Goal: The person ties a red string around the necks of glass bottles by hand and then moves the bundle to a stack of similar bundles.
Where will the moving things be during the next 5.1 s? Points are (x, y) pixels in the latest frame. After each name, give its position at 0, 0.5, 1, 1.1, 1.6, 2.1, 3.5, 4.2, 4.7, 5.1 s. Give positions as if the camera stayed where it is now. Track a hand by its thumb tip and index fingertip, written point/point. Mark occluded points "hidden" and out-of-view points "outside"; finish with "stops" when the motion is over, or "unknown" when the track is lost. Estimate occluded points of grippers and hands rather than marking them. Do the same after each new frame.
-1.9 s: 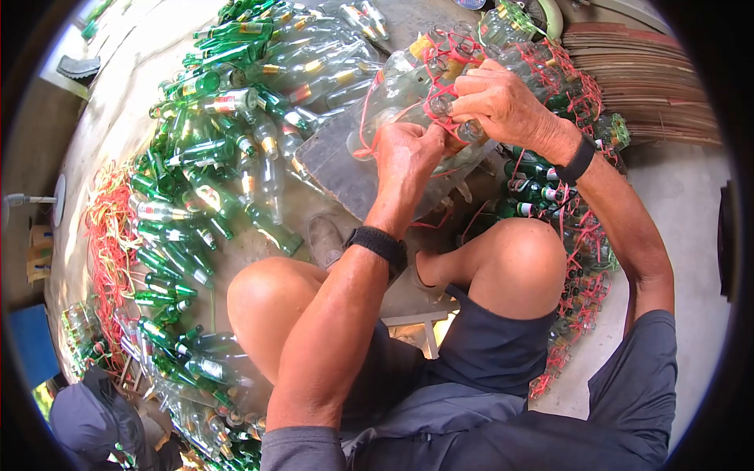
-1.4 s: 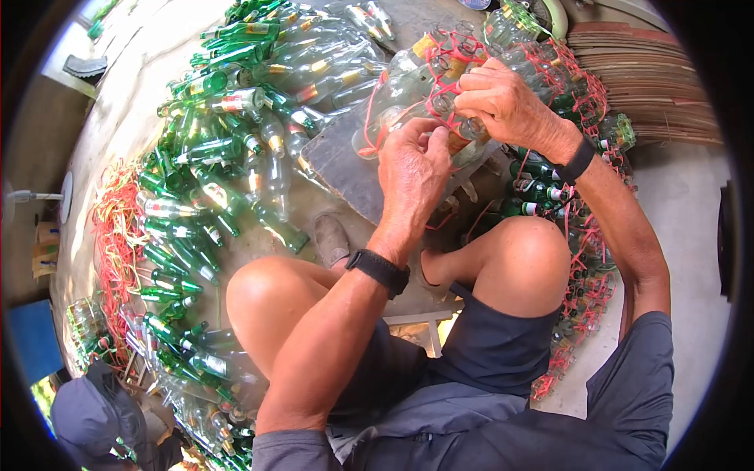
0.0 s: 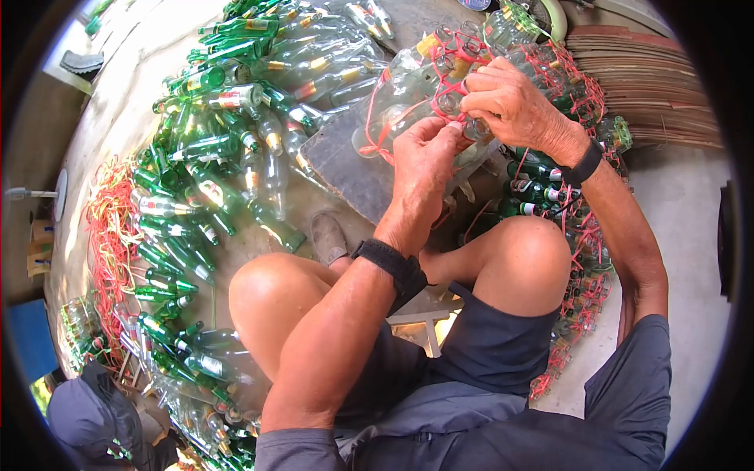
red plastic string: (454, 118) (455, 116) (458, 115) (458, 114) (460, 111) (460, 113) (465, 116) (466, 114) (469, 112) (471, 105)
right hand: (476, 110)/(479, 108) (477, 106)/(486, 104) (479, 105)/(479, 101) (477, 107)/(474, 103) (479, 98)/(478, 91) (477, 102)/(474, 97) (486, 104)/(493, 99) (484, 106)/(502, 93) (487, 93)/(501, 84) (490, 83)/(491, 77)

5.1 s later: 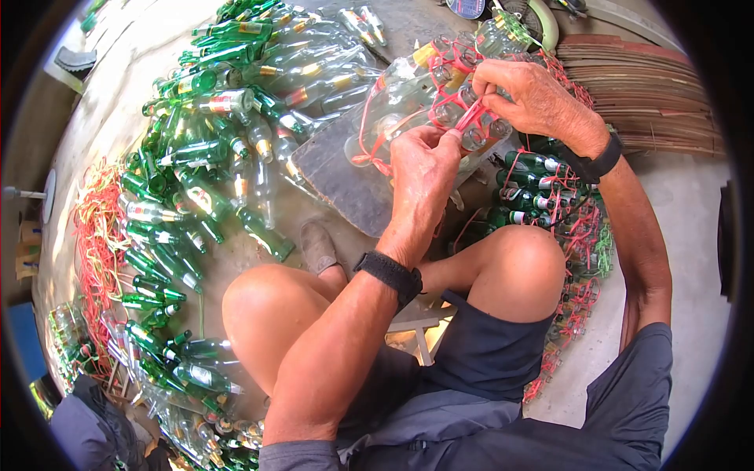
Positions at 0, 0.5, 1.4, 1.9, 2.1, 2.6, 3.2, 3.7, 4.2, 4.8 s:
red plastic string: (468, 117) (470, 115) (455, 124) (438, 137) (433, 141) (446, 134) (443, 139) (445, 140) (455, 141) (481, 152)
bundle of clear glass bottles: (423, 101) (428, 102) (434, 104) (439, 106) (436, 110) (440, 110) (449, 107) (448, 112) (451, 111) (464, 115)
left hand: (455, 131)/(456, 142) (451, 132)/(445, 141) (427, 146)/(425, 154) (413, 148)/(411, 166) (410, 148)/(407, 168) (416, 179)/(421, 192) (433, 129)/(452, 103) (441, 127)/(442, 105) (442, 121)/(444, 103) (469, 128)/(465, 106)
right hand: (488, 95)/(489, 89) (492, 81)/(505, 78) (482, 94)/(476, 90) (470, 132)/(473, 121) (460, 143)/(462, 135) (410, 159)/(411, 180) (425, 164)/(421, 166) (433, 177)/(431, 174) (452, 191)/(461, 193) (491, 190)/(502, 191)

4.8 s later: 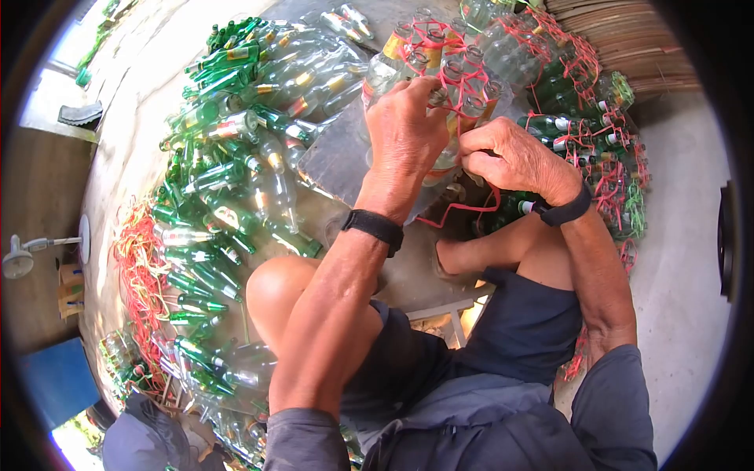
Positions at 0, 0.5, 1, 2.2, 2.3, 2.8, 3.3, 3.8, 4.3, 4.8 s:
red plastic string: (457, 125) (465, 125) (477, 167) (478, 86) (476, 87) (465, 86) stops
bundle of clear glass bottles: (432, 92) (442, 92) (433, 94) (445, 96) (446, 96) (443, 99) stops
left hand: (443, 104)/(434, 83) (455, 116)/(445, 94) (452, 124)/(452, 94) (463, 97)/(458, 99) (465, 97)/(457, 99) (462, 93)/(455, 103) (460, 94)/(457, 95) (458, 97)/(459, 99) (461, 98)/(460, 98) (466, 97)/(466, 99)
right hand: (477, 161)/(489, 160) (464, 166)/(469, 168) (462, 139)/(472, 158) (498, 89)/(506, 100) (501, 90)/(509, 98) (483, 87)/(490, 83) (485, 99)/(478, 102) (482, 100)/(464, 99) stops

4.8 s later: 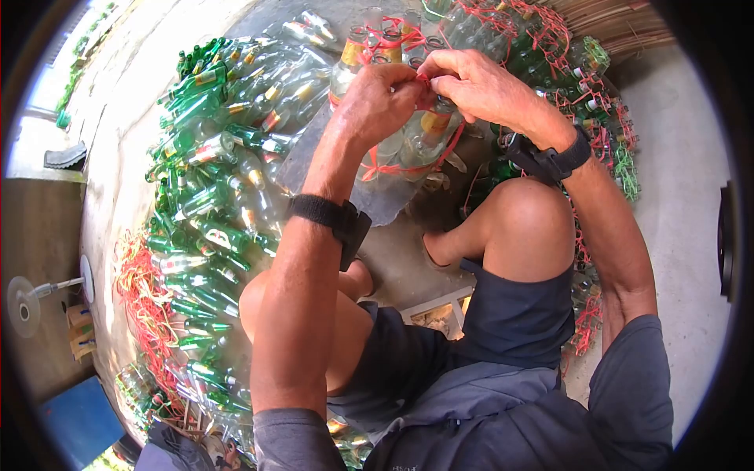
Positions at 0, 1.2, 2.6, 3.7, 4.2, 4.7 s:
left hand: (420, 87)/(423, 88) (414, 86)/(412, 84) (414, 82)/(410, 87) (412, 77)/(417, 77) (401, 74)/(400, 59) (405, 77)/(407, 72)

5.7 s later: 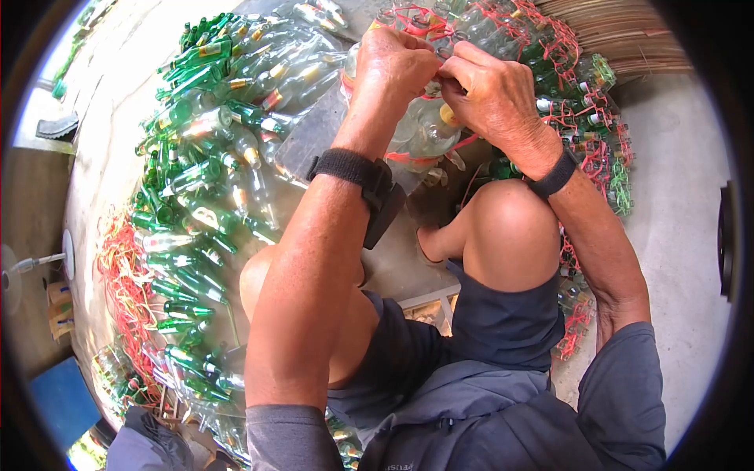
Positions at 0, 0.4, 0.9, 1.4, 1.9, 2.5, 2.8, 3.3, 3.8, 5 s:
red plastic string: (438, 77) (439, 77) (438, 75) (440, 73) (442, 70) (444, 69) (443, 71) (443, 71) (448, 80) (447, 107)
left hand: (438, 61)/(428, 55) (436, 62)/(423, 51) (431, 61)/(419, 48) (433, 59)/(420, 48) (425, 63)/(422, 54) (437, 66)/(425, 61) (434, 65)/(426, 66) (437, 67)/(430, 70) (438, 70)/(434, 68) (437, 98)/(443, 79)
right hand: (446, 78)/(447, 74) (444, 80)/(449, 75) (448, 80)/(450, 73) (449, 78)/(450, 73) (451, 78)/(456, 73) (452, 76)/(456, 72) (453, 78)/(457, 74) (454, 79)/(454, 75) (460, 81)/(462, 79) (452, 152)/(448, 149)

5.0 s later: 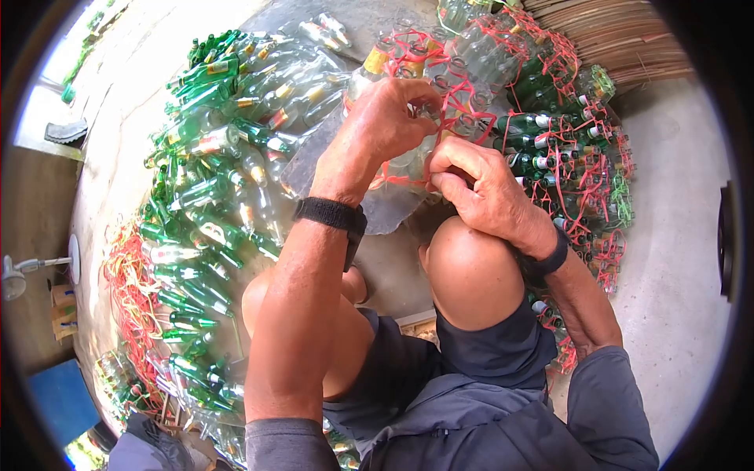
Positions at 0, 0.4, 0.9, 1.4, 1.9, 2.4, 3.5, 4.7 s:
bundle of clear glass bottles: (419, 111) (416, 103) (414, 93) (437, 103) (407, 108) (392, 117) (423, 110) (431, 117)
left hand: (433, 123)/(438, 104) (433, 126)/(439, 103) (430, 125)/(436, 104) (426, 130)/(435, 107) (426, 131)/(444, 105) (416, 129)/(420, 114) (404, 156)/(405, 127) (400, 150)/(399, 131)
right hand: (446, 177)/(442, 175) (440, 177)/(436, 177) (427, 169)/(430, 170) (429, 181)/(422, 177) (476, 251)/(469, 236) (485, 222)/(479, 213) (479, 230)/(485, 219) (532, 430)/(547, 420)

